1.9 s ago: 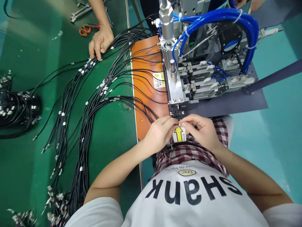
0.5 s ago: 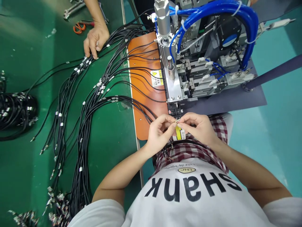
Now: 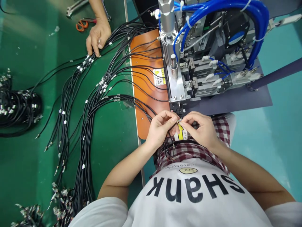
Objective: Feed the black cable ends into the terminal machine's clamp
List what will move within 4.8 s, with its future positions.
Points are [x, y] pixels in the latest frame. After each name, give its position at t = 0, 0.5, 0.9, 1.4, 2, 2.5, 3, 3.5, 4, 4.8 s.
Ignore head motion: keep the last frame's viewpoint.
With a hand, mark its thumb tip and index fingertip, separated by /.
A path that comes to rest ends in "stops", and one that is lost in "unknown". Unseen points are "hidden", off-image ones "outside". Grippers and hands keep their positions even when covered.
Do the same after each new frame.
left hand: [178, 118]/[178, 119] [180, 119]/[179, 119] [179, 121]/[178, 120] [178, 120]/[178, 120] [179, 121]/[178, 121] [181, 123]/[179, 122] [179, 120]/[177, 121] [179, 120]/[177, 122] [179, 120]/[178, 122] [184, 129]/[188, 124]
right hand: [182, 123]/[183, 125] [183, 121]/[182, 123] [183, 121]/[182, 123] [181, 121]/[182, 122] [181, 121]/[182, 121] [183, 124]/[184, 124] [181, 124]/[182, 126] [180, 121]/[181, 121] [182, 121]/[183, 121] [189, 123]/[190, 127]

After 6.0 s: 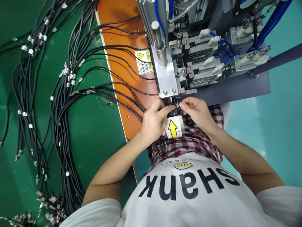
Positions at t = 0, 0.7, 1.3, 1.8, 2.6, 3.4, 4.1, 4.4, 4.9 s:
black cable: [120, 83] [119, 83] [117, 84] [116, 81] [119, 80] [119, 81] [111, 72] stops
left hand: [167, 111]/[175, 108] [164, 112]/[174, 108] [164, 113]/[174, 107] [164, 112]/[172, 108] [163, 111]/[169, 108] [159, 113]/[164, 111] [150, 115]/[156, 102] [146, 141]/[151, 142] [166, 148]/[170, 145]
right hand: [179, 104]/[181, 108] [180, 104]/[180, 104] [178, 104]/[180, 105] [178, 104]/[177, 102] [179, 112]/[178, 112] [179, 102]/[180, 108] [198, 110]/[195, 112] [205, 113]/[203, 114] [191, 129]/[188, 128]

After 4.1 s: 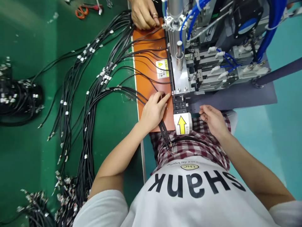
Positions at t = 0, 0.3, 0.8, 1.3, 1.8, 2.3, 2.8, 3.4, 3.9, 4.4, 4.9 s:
black cable: hidden [136, 99] [138, 94] [140, 87] stops
left hand: [165, 107]/[170, 99] [160, 129]/[163, 132] [177, 133]/[180, 132] [183, 121]/[185, 120] [183, 116]/[185, 118] [182, 116]/[183, 115] [182, 111]/[180, 113] [184, 115]/[183, 115] [183, 114]/[182, 114] [184, 117]/[180, 115] [182, 114]/[180, 115]
right hand: [205, 108]/[202, 110] [211, 110]/[209, 112] [198, 119]/[196, 120] [186, 117]/[185, 119] [188, 111]/[189, 113] [184, 119]/[186, 116] [183, 117]/[184, 120] stops

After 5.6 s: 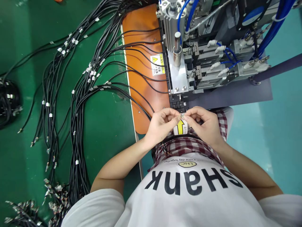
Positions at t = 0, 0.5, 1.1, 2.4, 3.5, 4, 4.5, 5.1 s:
black cable: [131, 88] [132, 88] [134, 88] [141, 80] [140, 79] [137, 79] [137, 80] [141, 79]
left hand: [185, 120]/[181, 119] [183, 118]/[180, 119] [185, 121]/[183, 120] [176, 106]/[182, 102] stops
right hand: [185, 118]/[185, 118] [188, 118]/[183, 115] [185, 118]/[186, 119] [187, 100]/[188, 104] stops

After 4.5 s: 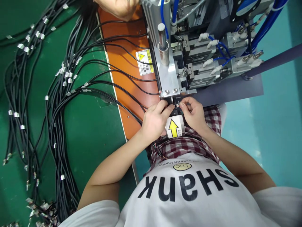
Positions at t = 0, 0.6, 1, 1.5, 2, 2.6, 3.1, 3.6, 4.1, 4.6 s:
black cable: [118, 85] [122, 86] [122, 85] [121, 83] [123, 84] [121, 85] [115, 103] [118, 104] stops
black cable: hidden hidden hidden hidden hidden hidden hidden [115, 114] [116, 113] [118, 108]
left hand: [169, 111]/[173, 105] [169, 112]/[175, 106] [170, 113]/[175, 106] [167, 111]/[172, 107] [165, 111]/[171, 109] [162, 112]/[167, 111] [153, 125]/[162, 119] [158, 139]/[164, 135] [169, 141]/[172, 133] [175, 133]/[178, 126]
right hand: [180, 104]/[181, 107] [181, 104]/[181, 106] [186, 105]/[186, 106] [184, 106]/[183, 108] [184, 103]/[182, 108] [182, 102]/[182, 107] [185, 105]/[182, 109] [198, 118]/[195, 117] [179, 135]/[177, 134] [181, 130]/[179, 129]

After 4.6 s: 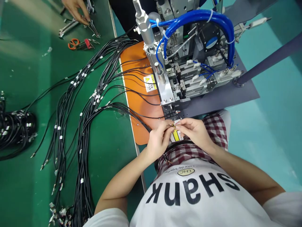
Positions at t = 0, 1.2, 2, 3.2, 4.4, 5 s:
left hand: [173, 130]/[174, 125] [173, 129]/[171, 128] [173, 127]/[171, 125] [173, 125]/[171, 126] [163, 122]/[168, 116] [169, 120]/[175, 113]
right hand: [176, 127]/[177, 127] [175, 130]/[177, 128] [172, 127]/[174, 128] [174, 125]/[173, 125] [180, 128]/[181, 131] [182, 128]/[183, 130]

